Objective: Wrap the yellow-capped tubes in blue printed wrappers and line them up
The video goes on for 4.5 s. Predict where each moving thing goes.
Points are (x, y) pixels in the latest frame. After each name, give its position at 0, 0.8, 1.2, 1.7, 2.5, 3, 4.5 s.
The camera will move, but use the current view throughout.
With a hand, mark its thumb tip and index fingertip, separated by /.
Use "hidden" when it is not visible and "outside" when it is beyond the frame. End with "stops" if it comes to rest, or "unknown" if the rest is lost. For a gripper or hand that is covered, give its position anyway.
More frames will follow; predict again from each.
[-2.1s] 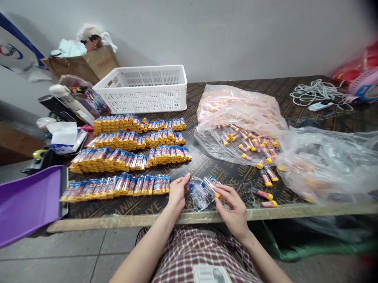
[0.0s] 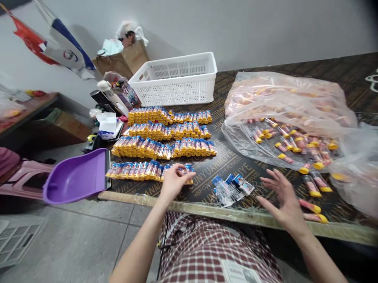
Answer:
yellow-capped pink tube: (309, 206) (308, 205) (308, 205) (259, 194) (233, 191) (232, 195) (179, 173)
blue printed wrapper: hidden hidden (221, 186) (224, 181) (222, 179) (230, 188) (179, 170)
left hand: (196, 174)/(188, 172) (216, 183)/(211, 179) (218, 186)/(217, 184) (223, 175)/(220, 183) (226, 178)/(219, 175) (236, 191)/(233, 187) (186, 171)/(178, 165)
right hand: (257, 196)/(273, 171) (294, 190)/(293, 183) (299, 202)/(303, 200) (250, 192)/(254, 187) (233, 198)/(235, 185) (237, 203)/(237, 180) (210, 175)/(210, 162)

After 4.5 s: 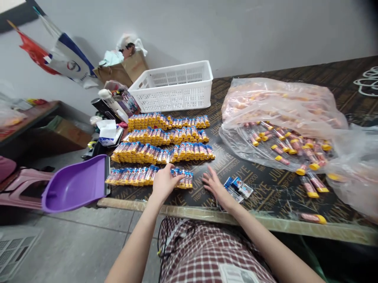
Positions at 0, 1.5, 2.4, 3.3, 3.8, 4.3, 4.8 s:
yellow-capped pink tube: (312, 218) (312, 218) (268, 187) (233, 193) (235, 202) (235, 202) (200, 179)
blue printed wrapper: hidden (224, 195) (224, 182) (224, 183) (233, 197) (233, 197) (201, 176)
left hand: (186, 175)/(178, 169) (221, 195)/(217, 196) (223, 178)/(218, 178) (228, 181)/(223, 177) (239, 196)/(235, 194) (240, 197)/(233, 195) (203, 178)/(199, 176)
right hand: (210, 179)/(209, 166) (269, 196)/(264, 181) (268, 191)/(268, 185) (240, 202)/(234, 187) (238, 213)/(234, 185) (238, 214)/(235, 185) (226, 199)/(234, 174)

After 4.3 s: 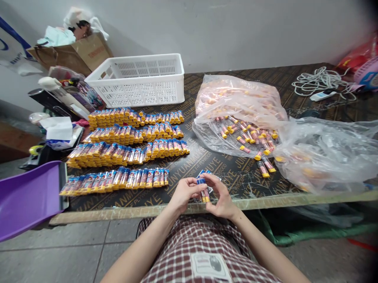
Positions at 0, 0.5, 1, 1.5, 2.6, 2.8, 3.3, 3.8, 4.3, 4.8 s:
yellow-capped pink tube: (204, 192) (174, 175) stops
blue printed wrapper: (203, 188) (175, 172) (172, 175) stops
yellow-capped pink tube: (263, 169) (263, 169) (263, 169) (263, 169) (257, 170) (233, 170) (215, 179) (208, 188) (215, 196) (214, 196)
blue printed wrapper: hidden hidden hidden (201, 176) (204, 177) (199, 172) (196, 171) (201, 179) (213, 192) (213, 192)
left hand: (208, 187)/(203, 186) (177, 173)/(173, 172) (192, 180)/(193, 180) (204, 180)/(200, 179) (207, 175)/(203, 174) (202, 169)/(199, 170) (195, 166)/(194, 170) (209, 178)/(203, 172) (220, 187)/(219, 190) (220, 187)/(220, 189)
right hand: (208, 202)/(204, 176) (200, 190)/(205, 166) (204, 187)/(202, 168) (214, 178)/(213, 169) (258, 171)/(257, 167) (240, 178)/(241, 172) (223, 191)/(220, 181) (219, 195)/(215, 181) (221, 205)/(215, 178) (221, 207)/(216, 178)

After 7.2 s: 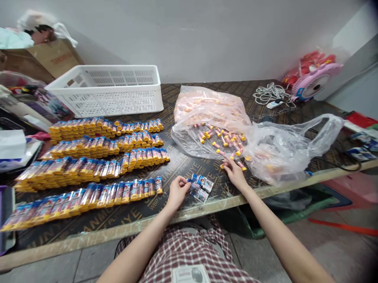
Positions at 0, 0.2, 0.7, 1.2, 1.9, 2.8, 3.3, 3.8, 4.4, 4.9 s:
yellow-capped pink tube: (225, 164) (217, 179) (212, 186) (209, 180) (192, 186) (191, 199) (192, 200) (184, 192) (176, 187) (170, 183)
blue printed wrapper: (190, 183) (186, 182) (192, 183) (186, 182) (181, 179) (190, 195) (192, 196) (184, 186) (176, 183) (170, 180)
yellow-capped pink tube: (241, 165) (241, 165) (241, 165) (241, 165) (241, 165) (241, 165) (241, 165) (241, 165) (239, 164) (218, 171)
left hand: (191, 184)/(187, 184) (189, 182)/(183, 179) (191, 186)/(191, 186) (187, 182)/(185, 181) (182, 174)/(179, 177) (196, 192)/(195, 195) (198, 193)/(197, 196) (188, 185)/(182, 190) (183, 181)/(180, 179) (190, 186)/(189, 187)
right hand: (226, 166)/(223, 156) (216, 175)/(223, 157) (208, 182)/(214, 171) (212, 186)/(210, 178) (201, 195)/(196, 186) (199, 207)/(192, 181) (200, 209)/(196, 181) (197, 205)/(199, 175) (239, 167)/(239, 159) (221, 174)/(221, 169)

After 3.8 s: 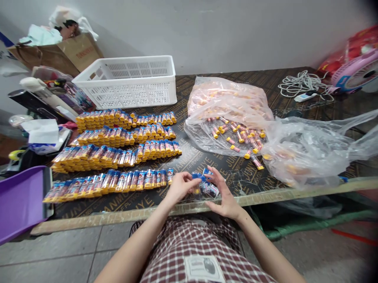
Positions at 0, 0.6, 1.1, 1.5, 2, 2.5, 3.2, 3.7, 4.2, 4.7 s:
yellow-capped pink tube: (197, 186) (189, 180) (182, 175) (177, 172) (177, 172) (177, 172) (177, 172) (177, 172) hidden hidden
blue printed wrapper: (196, 180) (188, 176) (182, 172) (177, 170) (177, 170) (177, 170) (177, 170) (177, 170) hidden hidden
yellow-capped pink tube: (257, 162) (255, 162) (231, 168) (219, 173) (214, 175) (203, 183) (203, 193) (202, 193) (171, 176) (170, 176)
blue printed wrapper: hidden hidden (201, 178) (198, 175) (196, 170) (195, 174) (202, 189) (201, 188) (172, 172) (170, 173)
left hand: (198, 179)/(192, 183) (193, 175)/(191, 173) (200, 180)/(199, 181) (199, 171)/(196, 172) (192, 165)/(189, 169) (200, 172)/(194, 167) (207, 187)/(207, 189) (206, 187)/(206, 189) (177, 170)/(170, 165) (175, 169)/(166, 165)
right hand: (207, 199)/(211, 170) (254, 165)/(255, 157) (235, 171)/(234, 166) (224, 179)/(223, 173) (221, 185)/(218, 177) (211, 189)/(207, 177) (209, 203)/(204, 176) (207, 204)/(203, 175) (185, 171)/(187, 158) (178, 176)/(178, 163)

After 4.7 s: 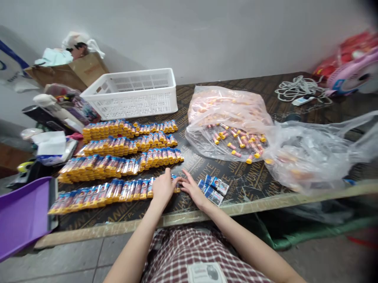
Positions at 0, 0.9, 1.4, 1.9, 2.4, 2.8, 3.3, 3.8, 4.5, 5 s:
yellow-capped pink tube: hidden (240, 153) (226, 173) (213, 182) (203, 188) (203, 193) (207, 199) (206, 198) (168, 185) hidden
blue printed wrapper: hidden (205, 186) (205, 184) (193, 177) (195, 179) (199, 185) (205, 193) (204, 193) (168, 182) hidden
left hand: (178, 176)/(170, 173) (207, 191)/(206, 194) (203, 186)/(199, 186) (192, 172)/(190, 174) (190, 172)/(189, 176) (205, 188)/(202, 183) (209, 193)/(210, 195) (210, 193)/(209, 196) (170, 179)/(163, 174) (208, 192)/(201, 190)
right hand: (182, 183)/(181, 170) (239, 157)/(237, 146) (225, 176)/(225, 172) (220, 192)/(217, 184) (214, 197)/(207, 190) (210, 198)/(210, 176) (212, 209)/(206, 181) (211, 209)/(207, 180) (187, 184)/(186, 172) (233, 162)/(234, 157)

